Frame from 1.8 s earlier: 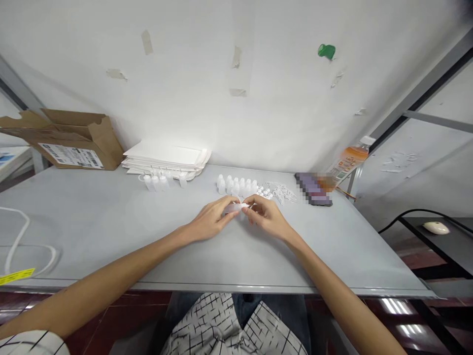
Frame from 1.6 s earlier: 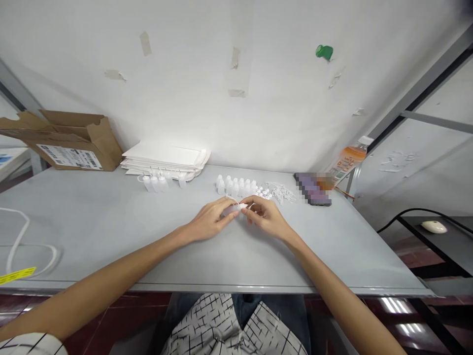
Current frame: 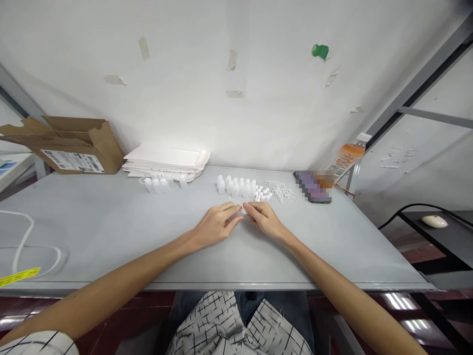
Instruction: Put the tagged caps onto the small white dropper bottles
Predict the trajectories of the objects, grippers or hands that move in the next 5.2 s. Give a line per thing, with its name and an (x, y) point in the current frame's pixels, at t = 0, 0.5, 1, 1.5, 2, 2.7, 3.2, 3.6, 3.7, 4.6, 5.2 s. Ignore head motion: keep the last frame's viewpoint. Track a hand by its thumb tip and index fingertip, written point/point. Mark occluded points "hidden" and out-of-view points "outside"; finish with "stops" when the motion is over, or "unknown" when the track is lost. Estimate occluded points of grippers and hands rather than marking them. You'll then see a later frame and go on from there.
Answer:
left hand: (241, 217)/(241, 218) (240, 213)/(241, 209) (241, 212)/(237, 218) (239, 206)/(235, 217) (237, 204)/(234, 216) (239, 209)/(234, 221) (236, 207)/(236, 223) (238, 208)/(237, 224) (238, 208)/(237, 223) (239, 203)/(235, 217) (240, 204)/(235, 218)
right hand: (243, 203)/(256, 219) (250, 194)/(249, 211) (243, 207)/(240, 202) (243, 215)/(239, 212) (245, 205)/(246, 208) (248, 205)/(243, 205) (247, 213)/(250, 212) (248, 210)/(247, 209) (250, 207)/(246, 208) (248, 204)/(244, 208) (245, 205)/(243, 210)

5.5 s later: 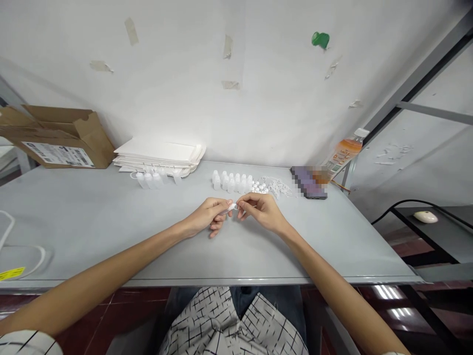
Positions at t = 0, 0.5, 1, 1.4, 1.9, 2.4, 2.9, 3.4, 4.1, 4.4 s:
small white dropper bottle with cap: (228, 209) (229, 210) (230, 209) (230, 209) (229, 209) (233, 207) (220, 200) (168, 186) stops
left hand: (235, 200)/(231, 215) (237, 203)/(230, 217) (237, 201)/(232, 214) (237, 201)/(232, 215) (237, 204)/(232, 215) (235, 213)/(233, 214) (225, 206)/(220, 202) (177, 191)/(169, 194) (180, 189)/(165, 199) (186, 199)/(169, 213)
right hand: (238, 203)/(237, 208) (237, 207)/(236, 212) (240, 204)/(233, 207) (241, 203)/(239, 206) (240, 204)/(239, 207) (243, 200)/(243, 203) (255, 184)/(247, 195) (255, 189)/(248, 202) (243, 196)/(245, 212) (241, 199)/(243, 210)

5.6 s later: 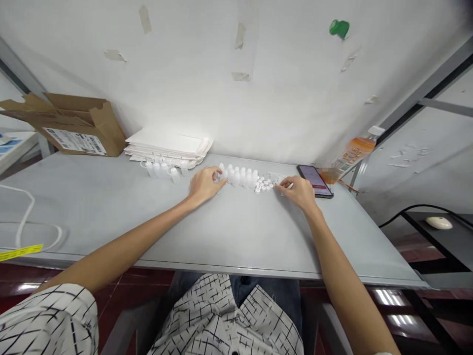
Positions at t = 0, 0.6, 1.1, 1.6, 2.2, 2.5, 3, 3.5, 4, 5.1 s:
small white dropper bottle: (223, 177) (223, 181) (228, 192) (228, 193) (230, 194) (229, 195) (230, 193) (233, 188) (233, 189) (232, 195)
thin white plastic cap tag: (277, 184) (282, 177) (244, 180) (241, 187) (238, 190) (234, 190) (237, 191) (241, 186) (246, 185) (243, 193)
left hand: (226, 180)/(221, 175) (225, 187)/(222, 183) (231, 197)/(233, 192) (230, 197)/(234, 193) (231, 197)/(238, 191) (231, 198)/(235, 195) (233, 198)/(237, 188) (239, 192)/(239, 185) (239, 191)/(239, 188) (233, 205)/(241, 191)
right hand: (279, 185)/(281, 188) (284, 177)/(282, 180) (249, 180)/(245, 183) (246, 187)/(242, 192) (238, 190)/(237, 195) (235, 192)/(235, 195) (236, 193)/(235, 196) (241, 185)/(239, 197) (243, 188)/(242, 183) (238, 198)/(238, 195)

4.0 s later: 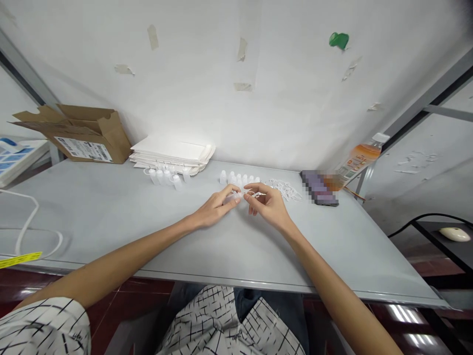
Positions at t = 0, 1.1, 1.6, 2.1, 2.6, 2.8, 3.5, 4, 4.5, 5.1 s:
thin white plastic cap tag: (248, 193) (244, 202) (245, 202) (246, 202) (246, 202) (247, 202) (247, 200) (247, 197) stops
left hand: (240, 199)/(240, 196) (235, 213)/(243, 199) (235, 214)/(243, 201) (236, 215)/(243, 201) (237, 214)/(244, 198) (237, 214)/(244, 198) (237, 196)/(243, 192) (243, 197)/(240, 194) (241, 202)/(239, 197) (239, 197)/(240, 188)
right hand: (244, 196)/(243, 191) (239, 206)/(239, 203) (239, 206)/(243, 204) (241, 206)/(242, 204) (241, 206)/(242, 203) (242, 206)/(242, 204) (242, 202)/(243, 200) (243, 198)/(244, 196) (241, 197)/(240, 199) (243, 196)/(243, 195)

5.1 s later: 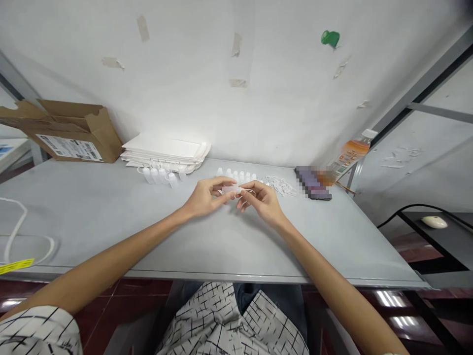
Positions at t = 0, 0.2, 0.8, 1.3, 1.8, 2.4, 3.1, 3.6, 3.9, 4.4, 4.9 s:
left hand: (237, 193)/(238, 184) (236, 191)/(239, 191) (237, 198)/(241, 194) (235, 198)/(241, 192) (236, 193)/(241, 186) (236, 194)/(241, 187) (237, 193)/(238, 193) stops

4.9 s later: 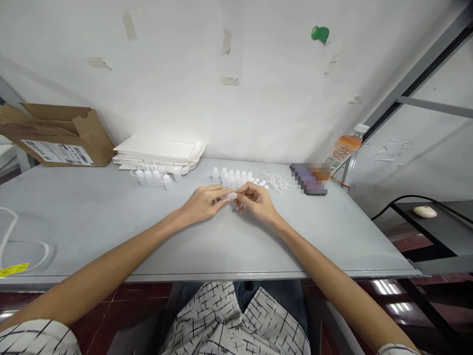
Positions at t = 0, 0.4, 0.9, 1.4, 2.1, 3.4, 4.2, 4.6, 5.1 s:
left hand: (230, 199)/(236, 192) (230, 200)/(236, 193) (231, 187)/(234, 188) (231, 191)/(234, 187) (232, 194)/(235, 188) (234, 195)/(237, 192) (233, 195)/(236, 188) (233, 188)/(236, 188) (234, 193)/(235, 187)

